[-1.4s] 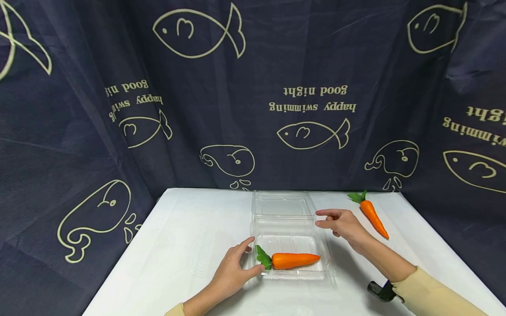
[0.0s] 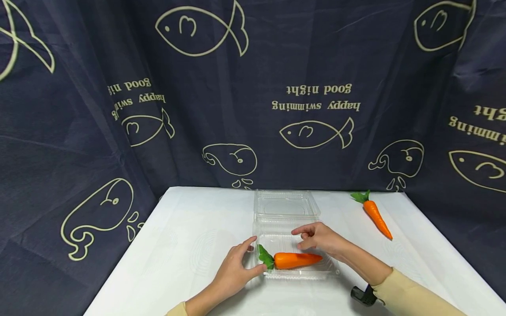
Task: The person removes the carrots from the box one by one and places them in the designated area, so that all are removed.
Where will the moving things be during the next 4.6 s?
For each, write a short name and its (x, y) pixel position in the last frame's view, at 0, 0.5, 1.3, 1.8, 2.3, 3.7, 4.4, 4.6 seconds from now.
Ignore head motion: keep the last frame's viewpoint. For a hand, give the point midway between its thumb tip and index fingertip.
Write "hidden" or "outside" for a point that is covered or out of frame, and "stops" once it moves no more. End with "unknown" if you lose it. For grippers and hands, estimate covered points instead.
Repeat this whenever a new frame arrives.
orange carrot with green leaves: (294, 261) (294, 261) (292, 261) (287, 258) (286, 258) (283, 249) stops
right hand: (295, 241) (296, 251) (295, 258) (292, 259) (298, 261) (289, 254) stops

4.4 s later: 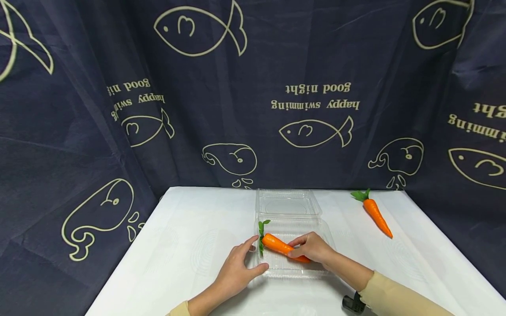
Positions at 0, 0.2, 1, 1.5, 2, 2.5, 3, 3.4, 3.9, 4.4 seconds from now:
orange carrot with green leaves: (282, 248) (282, 247) (282, 248) (283, 247) (283, 244) (287, 239) (293, 233) (300, 227) (311, 221) (321, 214)
right hand: (289, 253) (289, 254) (289, 254) (290, 253) (290, 251) (294, 246) (301, 241) (308, 236) (319, 229) (330, 222)

